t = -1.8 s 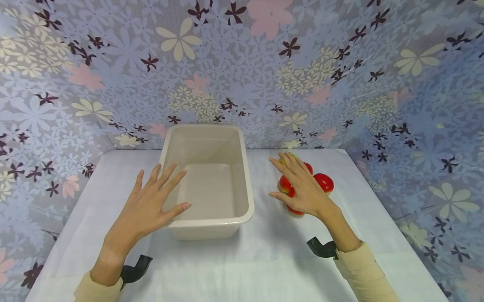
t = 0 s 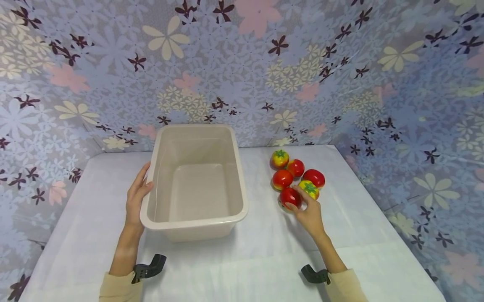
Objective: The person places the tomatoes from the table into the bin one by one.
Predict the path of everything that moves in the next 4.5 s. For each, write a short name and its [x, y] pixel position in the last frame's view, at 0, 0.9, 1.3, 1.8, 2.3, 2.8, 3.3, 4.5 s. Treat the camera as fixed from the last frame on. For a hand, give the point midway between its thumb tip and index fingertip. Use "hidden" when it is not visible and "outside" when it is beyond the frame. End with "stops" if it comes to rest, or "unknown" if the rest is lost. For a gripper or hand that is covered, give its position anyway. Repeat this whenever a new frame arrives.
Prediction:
red and yellow tomato: [290, 199] [290, 197] [291, 198] [289, 194] [285, 185] [279, 178] [267, 170] [237, 160]
right hand: [295, 194] [294, 197] [295, 196] [295, 193] [290, 184] [284, 177] [274, 171] [246, 160]

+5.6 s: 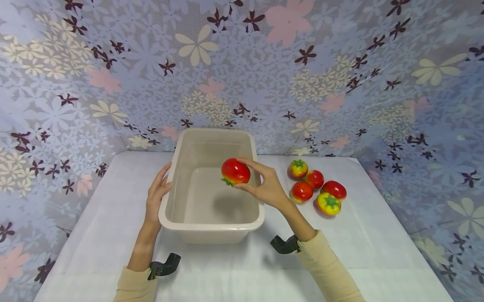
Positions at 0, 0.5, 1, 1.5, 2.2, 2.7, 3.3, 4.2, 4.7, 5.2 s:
red and yellow tomato: [235, 172] [234, 175] [205, 170] stops
red and yellow tomato: [302, 192] [302, 192] [302, 192] [302, 192] [302, 192] [302, 192] [302, 191] [302, 193] [299, 187] [291, 178]
right hand: [243, 173] [240, 176] [249, 173] [263, 171] [294, 171] [301, 181] [300, 185] [302, 191] [299, 181] [296, 171]

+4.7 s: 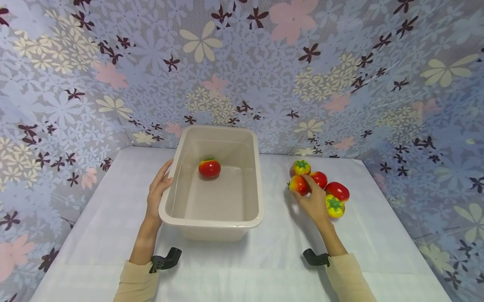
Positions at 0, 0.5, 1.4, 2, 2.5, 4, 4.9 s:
red and yellow tomato: [299, 185] [292, 176] [283, 172] [280, 170] [279, 166] [243, 167] [197, 180]
right hand: [301, 182] [298, 171] [288, 168] [287, 165] [286, 162] [252, 164] [248, 167]

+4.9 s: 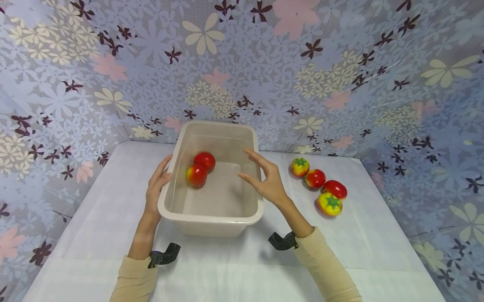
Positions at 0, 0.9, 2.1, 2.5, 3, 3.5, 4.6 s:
right hand: [248, 163] [282, 163] [306, 170] [310, 175] [315, 177] [325, 181] [334, 195]

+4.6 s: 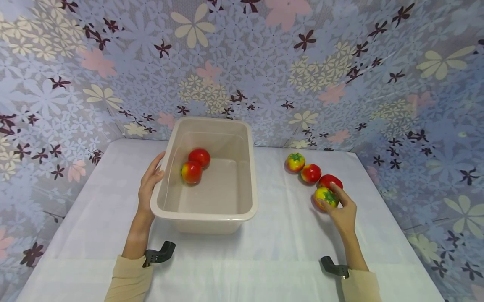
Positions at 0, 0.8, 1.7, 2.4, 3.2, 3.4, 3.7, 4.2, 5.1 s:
red and yellow tomato: [325, 200] [327, 200] [313, 188] [304, 175] [291, 169] [289, 166] [285, 162] [269, 158] [241, 159]
right hand: [330, 190] [331, 195] [316, 184] [307, 173] [295, 169] [293, 167] [289, 164] [275, 160] [250, 161]

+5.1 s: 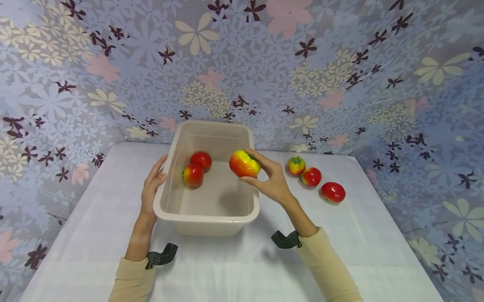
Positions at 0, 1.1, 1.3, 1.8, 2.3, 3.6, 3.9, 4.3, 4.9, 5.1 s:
red and yellow tomato: [244, 164] [218, 193] stops
right hand: [251, 164] [249, 167] [257, 166] [278, 163] [303, 164] [335, 178] [340, 181] [343, 186] [346, 192] [346, 193]

